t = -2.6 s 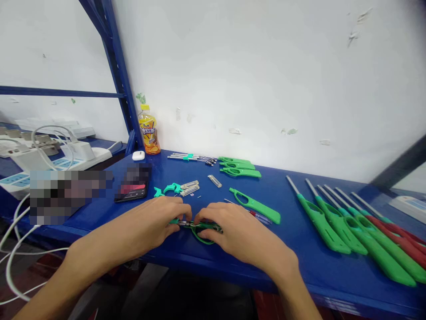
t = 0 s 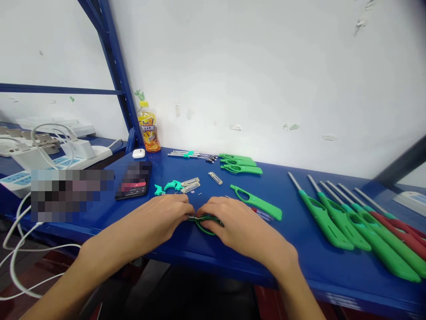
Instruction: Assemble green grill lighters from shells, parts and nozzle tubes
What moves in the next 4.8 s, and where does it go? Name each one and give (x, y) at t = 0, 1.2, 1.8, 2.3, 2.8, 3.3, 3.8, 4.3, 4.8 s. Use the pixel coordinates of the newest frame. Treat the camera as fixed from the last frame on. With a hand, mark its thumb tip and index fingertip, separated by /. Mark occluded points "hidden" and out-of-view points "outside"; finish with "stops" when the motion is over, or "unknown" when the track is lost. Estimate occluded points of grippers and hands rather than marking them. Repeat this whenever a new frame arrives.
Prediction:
green lighter body with nozzle tube: (202, 223) (203, 223) (206, 226) (216, 229) (230, 228) (231, 225) (226, 222) stops
right hand: (203, 222)/(197, 223) (204, 221)/(201, 224) (203, 230)/(203, 224) (215, 215)/(217, 213) (265, 206)/(262, 200) (269, 209)/(270, 209) (270, 208)/(268, 206) (264, 204)/(265, 205) (262, 201)/(264, 199)

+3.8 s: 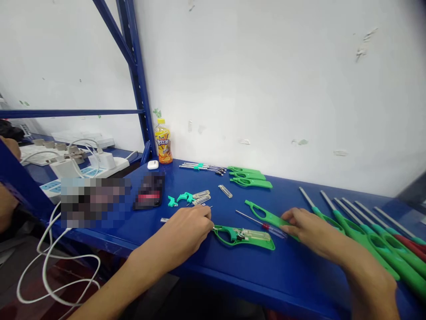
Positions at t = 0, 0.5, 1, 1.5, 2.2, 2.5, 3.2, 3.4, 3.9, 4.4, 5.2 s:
green lighter body with nozzle tube: (238, 236) (240, 234) (240, 234) (239, 234) (240, 234) (240, 232) (240, 232) (241, 232) (241, 235) (239, 234) (228, 234)
green lighter shell half: (272, 218) (272, 217) (273, 211) (267, 215) (265, 213) (265, 215) (264, 210) (267, 207) (274, 208) (248, 213) (243, 233)
left hand: (206, 226)/(205, 238) (209, 224)/(209, 234) (209, 223)/(208, 233) (209, 222)/(208, 233) (208, 222)/(208, 232) (209, 221)/(210, 232) (210, 220)/(211, 231) (210, 221)/(212, 231) (211, 221)/(217, 227) (212, 213)/(222, 194) (214, 222)/(220, 224)
right hand: (283, 224)/(281, 222) (276, 220)/(277, 220) (274, 216)/(276, 214) (275, 218)/(274, 218) (268, 215)/(263, 211) (267, 216)/(269, 216) (271, 211)/(267, 212) (277, 212)/(266, 206) (290, 219)/(272, 206) (263, 222)/(244, 209) (246, 245)/(240, 233)

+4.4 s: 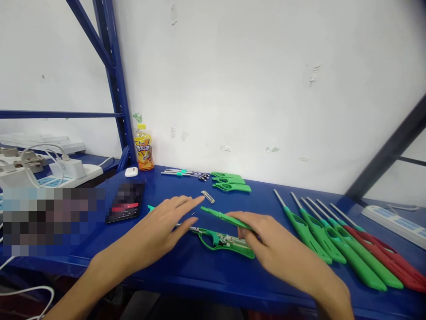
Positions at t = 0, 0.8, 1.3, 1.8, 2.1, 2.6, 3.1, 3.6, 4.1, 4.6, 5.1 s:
green lighter body with nozzle tube: (220, 240) (209, 241) (209, 243) (210, 240) (209, 241) (210, 241) (207, 239) (213, 228) (215, 228) (224, 233) (231, 261)
green lighter shell half: (228, 219) (224, 239) (222, 240) (225, 238) (223, 240) (224, 240) (223, 240) (234, 230) (230, 230) (242, 233) (257, 261)
left hand: (193, 221)/(204, 201) (196, 230)/(202, 232) (196, 231)/(202, 232) (197, 230)/(204, 230) (197, 229)/(204, 230) (197, 227)/(202, 235) (181, 227)/(188, 224) (198, 221)/(197, 224) (203, 224)/(205, 229) (212, 232)/(214, 238) (208, 255)/(202, 276)
right hand: (240, 227)/(224, 215) (227, 251)/(221, 239) (223, 250)/(218, 235) (226, 244)/(222, 234) (225, 244)/(221, 236) (228, 245)/(224, 234) (227, 248)/(222, 237) (231, 230)/(224, 227) (232, 218)/(247, 249) (232, 245)/(231, 240) (247, 279)/(237, 241)

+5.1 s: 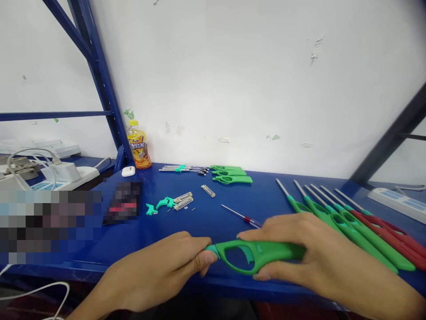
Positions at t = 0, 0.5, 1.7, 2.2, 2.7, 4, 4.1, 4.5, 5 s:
green lighter body with nozzle tube: (233, 255) (246, 247) (213, 227) (203, 219) (206, 235) (191, 242) stops
green lighter shell half: (261, 252) (272, 245) (235, 224) (219, 219) (222, 232) (214, 237) stops
red and purple handled screwdriver: (247, 220) (247, 220) (247, 220) (247, 220) (243, 216) (245, 213) (244, 214) (239, 205) (255, 198)
left hand: (208, 251)/(204, 272) (213, 248)/(214, 260) (209, 230)/(210, 236) (205, 230)/(214, 207) (200, 242)/(210, 232) (179, 220)/(184, 226) (178, 217)/(183, 224) (189, 212)/(191, 217) (199, 207)/(196, 223)
right hand: (251, 273)/(239, 234) (258, 261)/(251, 234) (223, 232)/(224, 217) (222, 213)/(221, 222) (246, 218)/(246, 218) (248, 212)/(249, 219) (248, 212)/(250, 219) (240, 204)/(243, 205) (257, 189)/(265, 186)

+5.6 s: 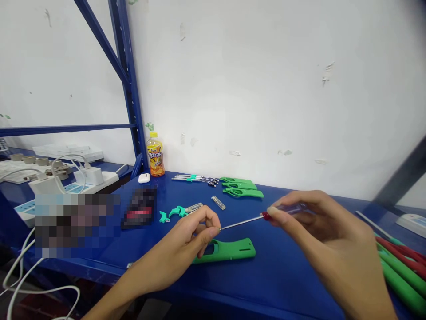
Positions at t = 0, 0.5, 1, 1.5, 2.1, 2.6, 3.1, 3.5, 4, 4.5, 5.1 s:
green lighter body with nozzle tube: (216, 252) (216, 252) (216, 252) (216, 252) (216, 252) (216, 252) (216, 252) (219, 253) (217, 253) (246, 246) (232, 247)
green lighter shell half: (228, 250) (228, 250) (228, 250) (228, 250) (228, 250) (228, 250) (228, 250) (253, 249) (252, 249) (245, 246) (233, 247)
red and purple handled screwdriver: (268, 215) (266, 216) (265, 216) (266, 217) (268, 217) (268, 220) (279, 218) (276, 214) (273, 213) (268, 216) (256, 217)
left hand: (220, 224)/(215, 238) (219, 223)/(213, 237) (217, 223)/(212, 236) (218, 220)/(213, 234) (222, 225)/(220, 236) (227, 233)/(225, 242) (243, 238)/(247, 246) (248, 237)/(253, 243) (245, 237)/(251, 243) (239, 248)/(241, 240) (228, 251)/(232, 241)
right hand: (269, 208)/(277, 207) (266, 210)/(276, 209) (267, 211)/(277, 209) (266, 208)/(276, 207) (271, 207)/(281, 209) (267, 209)/(273, 204) (265, 209)/(264, 201) (257, 208)/(254, 202) (256, 208)/(253, 202) (259, 203)/(251, 196) (251, 204)/(238, 195)

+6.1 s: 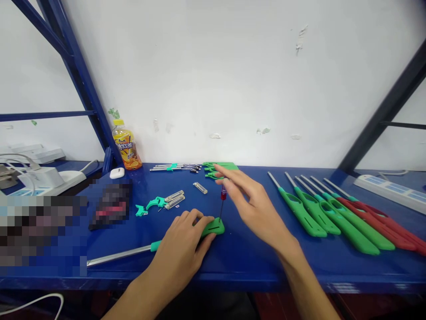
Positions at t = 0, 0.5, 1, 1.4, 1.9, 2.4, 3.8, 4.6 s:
green lighter body with nozzle tube: (206, 229) (207, 229) (206, 230) (208, 229) (207, 229) (208, 229) (208, 229) (188, 238)
green lighter shell half: (213, 228) (214, 228) (213, 228) (215, 227) (215, 227) (215, 227) (216, 227) (200, 243)
left hand: (210, 232)/(215, 223) (211, 231)/(215, 223) (211, 231)/(215, 222) (210, 231)/(215, 222) (211, 231)/(215, 221) (211, 231)/(215, 222) (210, 231)/(215, 221) (155, 240)/(184, 233)
right hand: (221, 183)/(211, 169) (223, 184)/(214, 175) (225, 181)/(218, 178) (217, 188)/(211, 179) (223, 185)/(214, 179) (226, 185)/(212, 174) (227, 194)/(221, 193) (209, 264)/(186, 236)

